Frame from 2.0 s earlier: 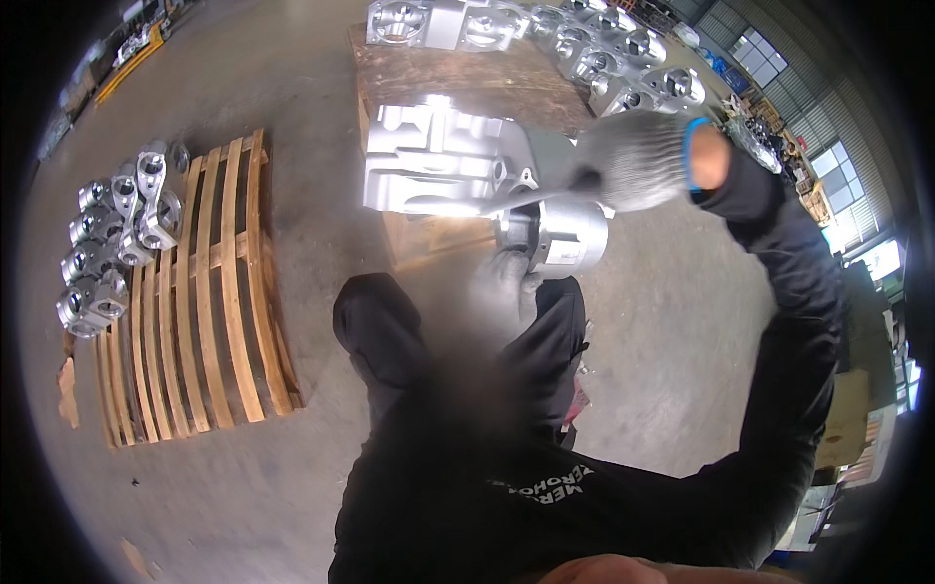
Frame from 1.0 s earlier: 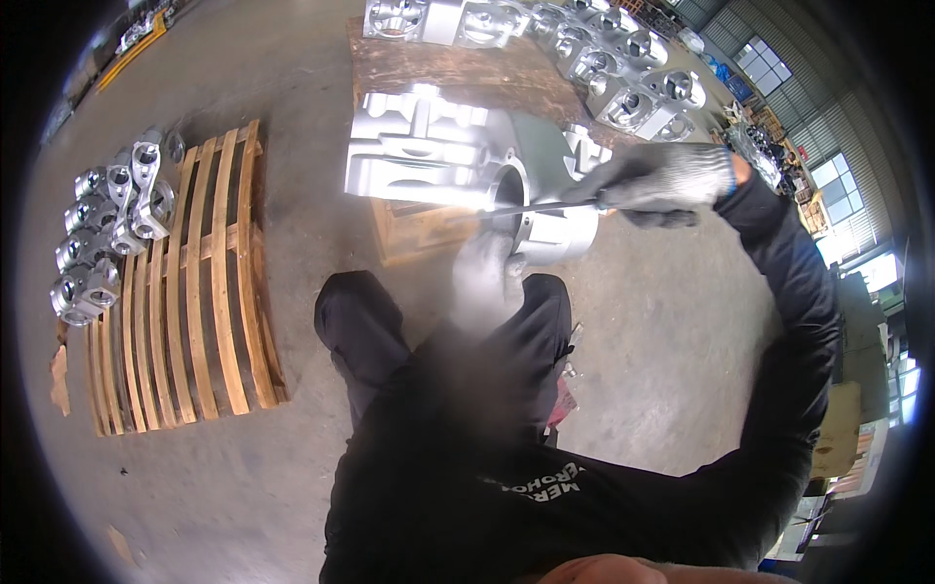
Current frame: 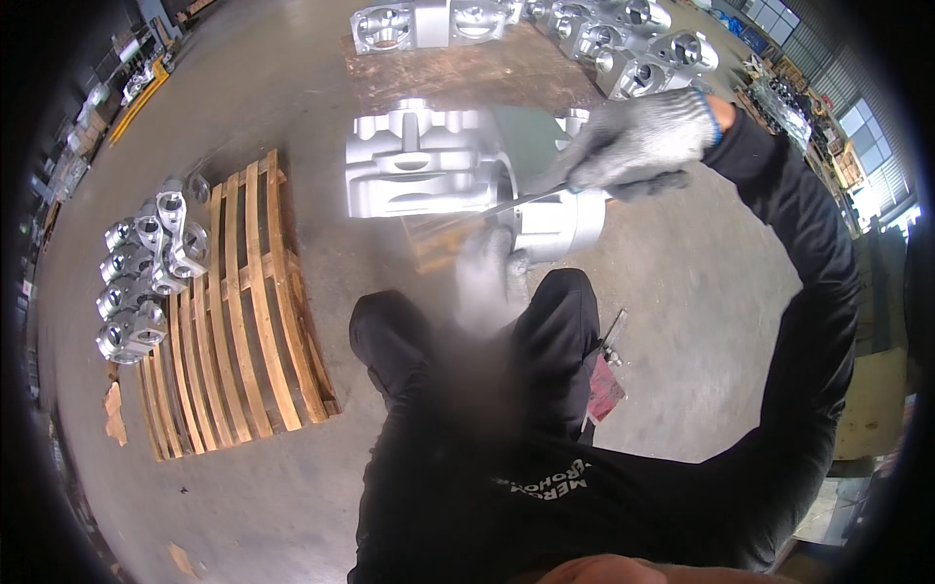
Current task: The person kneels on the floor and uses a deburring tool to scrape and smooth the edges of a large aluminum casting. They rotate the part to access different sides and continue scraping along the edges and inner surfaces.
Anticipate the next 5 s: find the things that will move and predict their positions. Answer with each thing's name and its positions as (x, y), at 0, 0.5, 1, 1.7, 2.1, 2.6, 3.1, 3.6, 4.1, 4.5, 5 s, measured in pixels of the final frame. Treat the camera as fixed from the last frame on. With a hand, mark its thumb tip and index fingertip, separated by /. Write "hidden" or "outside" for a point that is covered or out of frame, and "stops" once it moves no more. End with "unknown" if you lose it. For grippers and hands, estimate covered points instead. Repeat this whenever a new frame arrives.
large aluminum casting: (475, 168) (482, 161) (477, 152) (489, 130) (491, 117) (489, 121) (489, 121) (483, 125) stops
metal file with dark handle: (529, 199) (532, 163) (514, 104) (503, 51) (491, 37) (482, 41) (526, 64) (484, 36) (492, 40) (472, 60) (521, 51)
left hand: (513, 257)/(502, 208) (518, 225)/(514, 204) (513, 167)/(510, 156) (496, 73)/(503, 81) (481, 47)/(497, 59) (487, 22)/(481, 16) (417, 26)/(414, 20) (405, 139)/(390, 105) (376, 145)/(388, 107) (406, 149)/(393, 112) (383, 109)/(363, 72)
right hand: (595, 168)/(600, 193) (594, 142)/(584, 139) (586, 121)/(559, 105) (557, 58)/(540, 46) (517, 49)/(506, 39) (523, 64)/(525, 53) (578, 87)/(532, 61) (554, 51)/(538, 41) (530, 44)/(501, 39) (544, 48)/(518, 47) (549, 70)/(516, 53)

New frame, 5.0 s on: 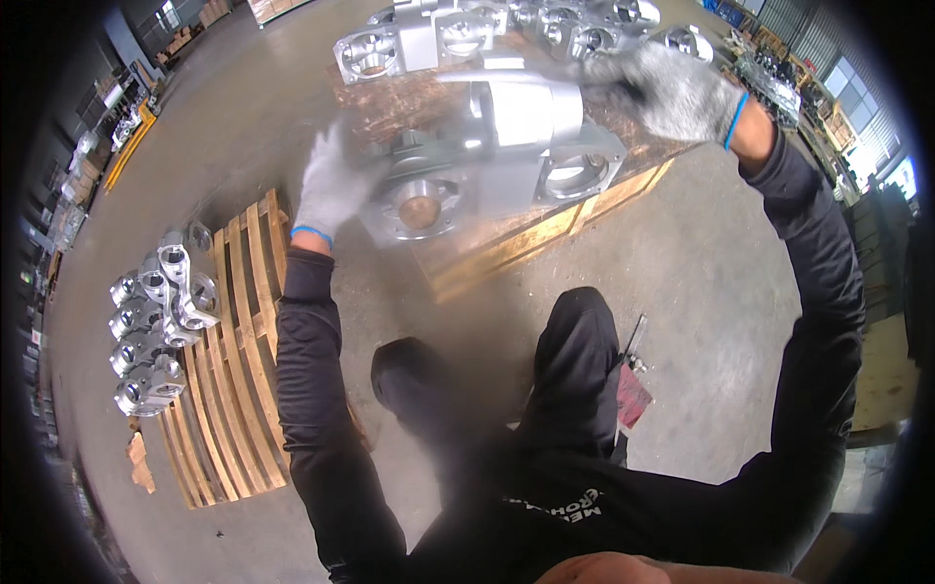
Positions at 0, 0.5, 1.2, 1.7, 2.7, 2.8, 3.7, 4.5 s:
large aluminum casting: (500, 164) (500, 164) (500, 164) (499, 160) (509, 170) (510, 171) (514, 175) (513, 180)
metal file with dark handle: (533, 76) (501, 77) (505, 119) (530, 65) (508, 86) (554, 79) (551, 129) (569, 153)
left hand: (385, 148)/(358, 109) (497, 58)/(490, 46) (377, 74)/(369, 74) (389, 196)/(356, 171) (390, 227)/(357, 189) (390, 233)/(361, 192) (412, 226)/(370, 196) (410, 233)/(372, 188)
right hand: (565, 96)/(527, 79) (564, 90)/(504, 75) (585, 133)/(533, 114) (592, 77)/(560, 60) (590, 93)/(572, 75) (608, 101)/(589, 83) (620, 151)/(592, 122) (634, 193)/(592, 165)

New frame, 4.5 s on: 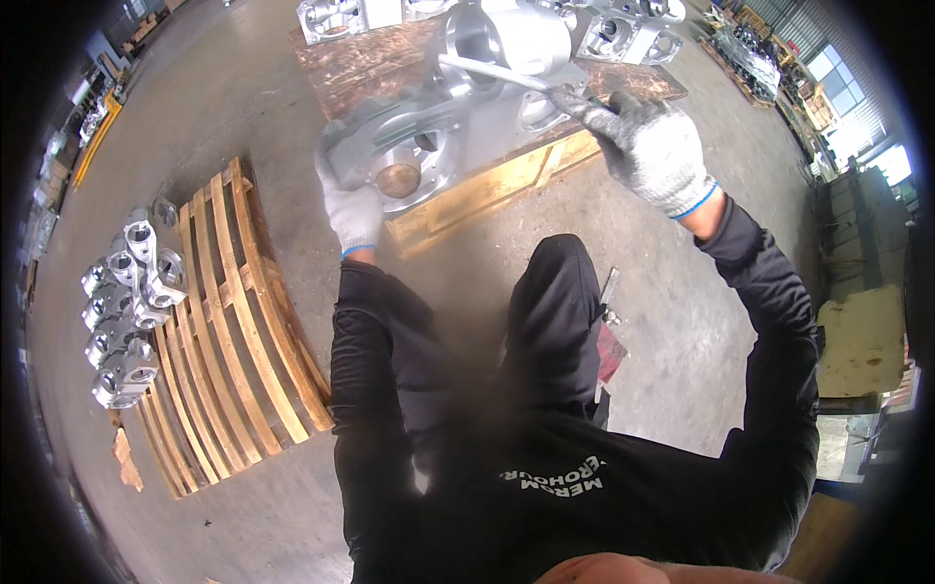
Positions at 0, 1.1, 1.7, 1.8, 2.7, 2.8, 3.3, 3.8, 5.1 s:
large aluminum casting: (470, 114) (475, 108) (478, 102) (481, 99) (467, 112) (464, 110) (457, 118) (449, 114) (466, 111)
metal file with dark handle: (526, 80) (498, 101) (487, 115) (493, 117) (456, 112) (465, 131) (416, 102) (403, 138) (347, 173)
left hand: (367, 176)/(328, 132) (345, 160)/(324, 137) (356, 182)/(321, 138) (357, 181)/(320, 137) (374, 172)/(336, 137) (371, 169)/(329, 138) (370, 174)/(327, 137) (384, 169)/(327, 138) (386, 164)/(345, 154)
right hand: (595, 121)/(549, 90) (555, 131)/(516, 105) (543, 146)/(510, 120) (540, 148)/(509, 122) (478, 166)/(473, 134) (480, 167)/(476, 135) (446, 173)/(441, 132) (428, 182)/(418, 146) (403, 211)/(381, 183)

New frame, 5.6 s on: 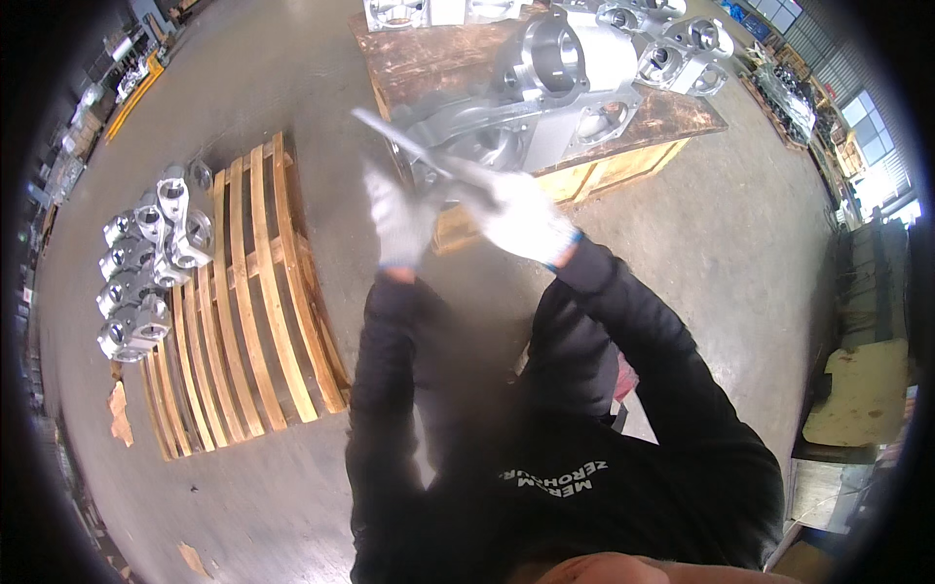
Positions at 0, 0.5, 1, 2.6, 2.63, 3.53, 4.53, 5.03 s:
large aluminum casting: (526, 114) (526, 114) (526, 114) (515, 117) (514, 117) (509, 120) (513, 105) (513, 98)
metal file with dark handle: (421, 152) (553, 135) (568, 122) (480, 69) (480, 68) (452, 95) (400, 117) (389, 122)
left hand: (437, 167)/(381, 150) (543, 133)/(538, 123) (532, 95)/(550, 128) (432, 165)/(415, 118) (431, 165)/(415, 119) (436, 166)/(416, 122) (429, 164)/(408, 116) (424, 162)/(408, 117)
right hand: (457, 192)/(440, 162) (594, 172)/(580, 160) (608, 139)/(589, 124) (478, 75)/(489, 64) (475, 77)/(487, 66) (456, 106)/(458, 100) (406, 107)/(413, 103) (396, 101)/(400, 93)

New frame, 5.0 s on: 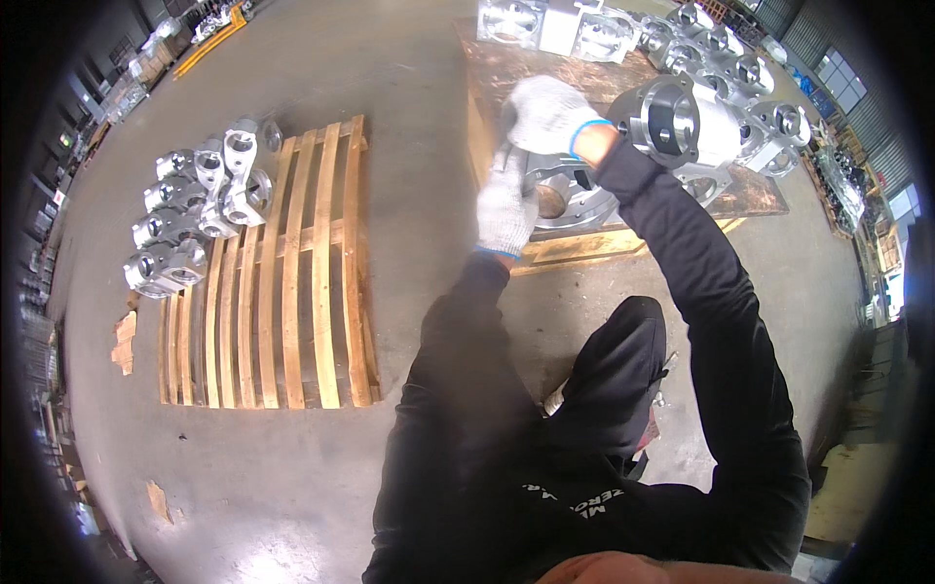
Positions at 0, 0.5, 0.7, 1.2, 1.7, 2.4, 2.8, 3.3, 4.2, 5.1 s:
large aluminum casting: (628, 153) (631, 159) (659, 156) (649, 165) (652, 170) (642, 164) (632, 159) (636, 163) (625, 167) (625, 167)
metal file with dark handle: (507, 143) (511, 125) (573, 124) (600, 219) (587, 270) (640, 282) (732, 252) (715, 245) (561, 275) (566, 269)
left hand: (526, 190)/(522, 142) (531, 187)/(509, 139) (515, 163)/(486, 126) (692, 96)/(677, 79) (554, 164)/(548, 156) (682, 89)/(662, 66) (637, 59)/(631, 73) (660, 70)/(652, 71) (531, 236)/(535, 257) (546, 234)/(546, 255)
right hand: (520, 124)/(522, 117) (523, 126)/(519, 120) (603, 174)/(601, 147) (612, 272)/(620, 231) (588, 313)/(597, 296) (646, 330)/(651, 312) (716, 299)/(715, 293) (703, 286)/(698, 279) (581, 303)/(568, 281) (583, 305)/(575, 276)

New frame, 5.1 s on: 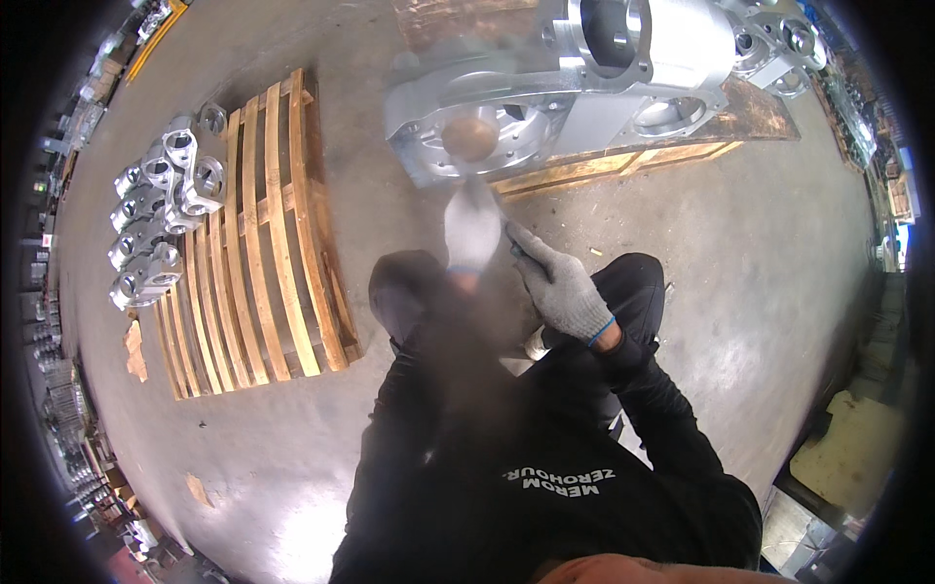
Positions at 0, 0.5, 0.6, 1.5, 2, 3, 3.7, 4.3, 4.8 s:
large aluminum casting: (562, 88) (562, 88) (562, 88) (562, 88) (562, 88) (562, 88) (607, 91) (560, 44) (547, 46)
metal file with dark handle: (504, 222) (538, 206) (538, 199) (534, 197) (549, 174) (556, 168) (534, 236) (498, 242) (483, 176)
left hand: (481, 178)/(490, 198) (519, 172)/(525, 188) (526, 168)/(530, 185) (524, 165)/(526, 160) (506, 142)/(526, 158) (527, 133)/(546, 155) (622, 12)/outside outside outside
right hand: (527, 265)/(518, 228) (564, 271)/(553, 219) (566, 268)/(553, 215) (571, 251)/(564, 199) (587, 193)/(568, 166) (593, 192)/(584, 170) (562, 268)/(567, 241) (517, 284)/(516, 283) (491, 217)/(493, 226)

